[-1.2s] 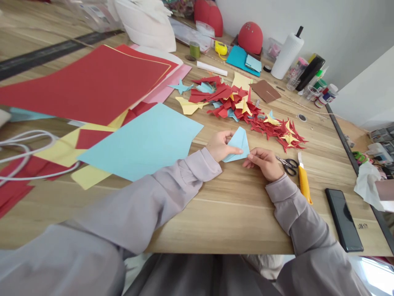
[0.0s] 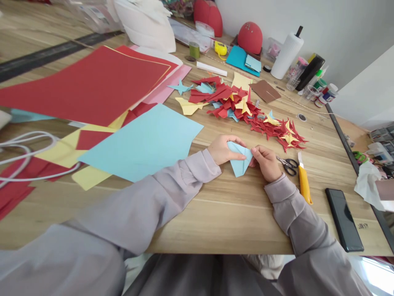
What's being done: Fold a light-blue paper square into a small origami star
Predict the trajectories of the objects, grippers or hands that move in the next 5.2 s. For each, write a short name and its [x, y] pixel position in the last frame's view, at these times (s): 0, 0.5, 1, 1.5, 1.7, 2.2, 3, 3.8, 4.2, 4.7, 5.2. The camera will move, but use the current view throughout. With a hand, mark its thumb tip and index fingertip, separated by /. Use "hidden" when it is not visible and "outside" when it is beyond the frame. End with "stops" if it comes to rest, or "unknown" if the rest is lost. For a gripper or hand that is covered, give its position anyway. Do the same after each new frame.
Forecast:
small folded light-blue paper: [241, 160] [241, 164] [239, 169] [243, 167] [246, 163] [247, 157] [242, 170] [239, 170] [238, 164] [241, 164] [242, 160]
left hand: [248, 159]/[245, 148] [249, 156]/[246, 148] [252, 158]/[247, 149] [251, 154]/[246, 143] [249, 149]/[244, 141] [247, 144]/[242, 138] [252, 160]/[247, 157] [250, 160]/[246, 155] [248, 153]/[246, 146] [249, 152]/[246, 147] [249, 146]/[243, 143]
right hand: [251, 148]/[251, 159] [250, 150]/[252, 161] [245, 154]/[248, 163] [250, 150]/[254, 161] [254, 146]/[258, 159] [251, 150]/[251, 156] [238, 165]/[248, 170] [239, 163]/[257, 168] [242, 161]/[250, 165] [247, 155]/[250, 162] [252, 149]/[254, 166]

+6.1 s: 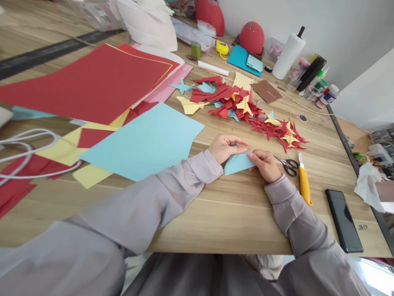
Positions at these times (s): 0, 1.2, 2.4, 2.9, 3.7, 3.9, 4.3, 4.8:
small folded light-blue paper: [238, 163] [252, 156] [253, 159] [254, 158] [253, 156] [250, 157] [249, 158] [245, 162]
right hand: [247, 154]/[252, 165] [247, 154]/[249, 155] [259, 144]/[258, 153] [267, 139]/[260, 150] [254, 148]/[253, 152] [253, 150]/[253, 148] [253, 151]/[254, 150] [249, 153]/[249, 157]

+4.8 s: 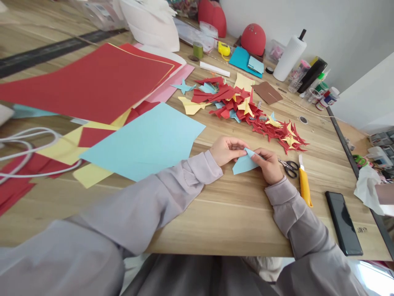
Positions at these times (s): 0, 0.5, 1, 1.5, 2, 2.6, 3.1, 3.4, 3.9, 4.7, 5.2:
left hand: [251, 155]/[250, 150] [253, 157]/[251, 153] [252, 161]/[251, 156] [252, 155]/[249, 150] [254, 154]/[248, 151] [254, 153]/[250, 152] [253, 152]/[249, 153] [253, 153]/[249, 153] [251, 151]/[248, 152] [251, 151]/[248, 154] [251, 143]/[247, 151]

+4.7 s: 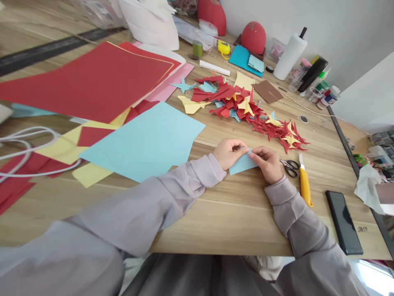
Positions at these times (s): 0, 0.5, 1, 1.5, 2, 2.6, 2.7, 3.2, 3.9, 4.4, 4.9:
left hand: [251, 150]/[248, 153] [251, 142]/[247, 151] [252, 145]/[247, 150] [253, 156]/[248, 155] [255, 152]/[247, 153] [254, 148]/[249, 150] [254, 150]/[249, 150] [251, 153]/[248, 147] stops

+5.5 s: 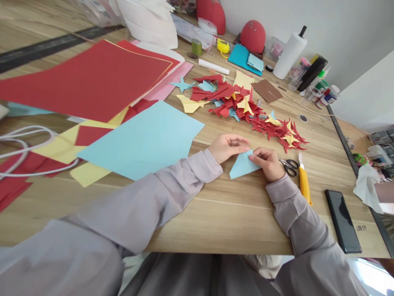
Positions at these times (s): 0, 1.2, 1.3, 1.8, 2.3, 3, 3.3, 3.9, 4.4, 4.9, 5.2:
small folded light-blue paper: [244, 164] [242, 168] [242, 168] [243, 166] [241, 165] [241, 167] [240, 162] [242, 161] [241, 160] [248, 158] [254, 161]
left hand: [252, 150]/[249, 144] [249, 157]/[250, 145] [249, 156]/[250, 144] [250, 151]/[250, 142] [249, 153]/[249, 142] [252, 156]/[249, 146] [249, 150]/[246, 140] [250, 149]/[245, 141] [249, 149]/[245, 141] [249, 147]/[244, 141] [252, 159]/[248, 149]
right hand: [248, 157]/[250, 161] [249, 155]/[249, 158] [249, 155]/[249, 157] [250, 152]/[251, 155] [246, 156]/[248, 159] [245, 158]/[247, 160] [245, 157]/[249, 161] [248, 155]/[248, 159] [249, 150]/[256, 160] [260, 143]/[264, 154] [263, 142]/[268, 154]

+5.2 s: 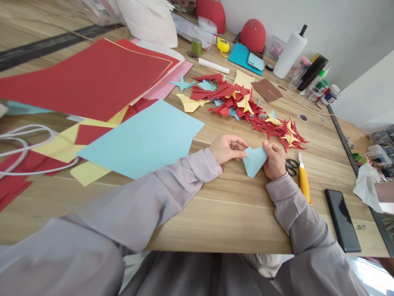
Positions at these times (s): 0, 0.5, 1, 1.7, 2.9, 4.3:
small folded light-blue paper: [254, 160] [254, 143] [252, 142] [256, 141] [256, 144] [256, 144]
left hand: [252, 158]/[248, 149] [250, 146]/[243, 138] [251, 154]/[248, 147] [250, 155]/[250, 131] [251, 156]/[251, 153] [253, 149]/[247, 155]
right hand: [263, 141]/[268, 153] [249, 152]/[250, 150] [254, 148]/[259, 148] [252, 149]/[257, 143] [251, 153]/[255, 144] [248, 152]/[254, 144]

